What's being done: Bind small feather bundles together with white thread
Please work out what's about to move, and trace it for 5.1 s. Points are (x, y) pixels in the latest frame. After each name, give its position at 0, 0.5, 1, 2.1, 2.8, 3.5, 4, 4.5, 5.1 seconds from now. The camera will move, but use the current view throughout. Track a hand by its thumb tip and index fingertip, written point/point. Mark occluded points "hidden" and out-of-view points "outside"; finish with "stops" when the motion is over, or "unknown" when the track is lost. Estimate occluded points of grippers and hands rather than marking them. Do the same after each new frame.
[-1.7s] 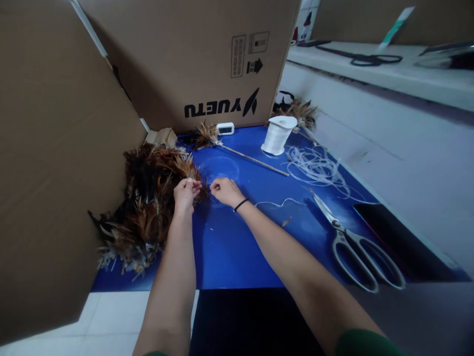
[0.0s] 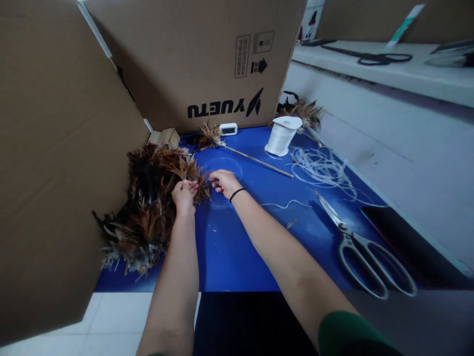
small brown feather bundle: (198, 182) (197, 181) (196, 179) (221, 172) (234, 176) (238, 176) (238, 176) (238, 177) (235, 175)
left hand: (187, 179)/(191, 183) (187, 178)/(191, 183) (187, 178)/(191, 183) (226, 181)/(226, 186) (237, 186)/(237, 192) (239, 187)/(239, 195) (238, 187)/(238, 196) (237, 188)/(234, 199) (235, 186)/(234, 194)
right hand: (211, 177)/(212, 177) (211, 175)/(213, 176) (210, 184)/(213, 184) (237, 188)/(236, 184) (243, 181)/(243, 180) (243, 184)/(239, 182) (243, 181)/(241, 181) (232, 189)/(234, 189) (250, 189)/(247, 186)

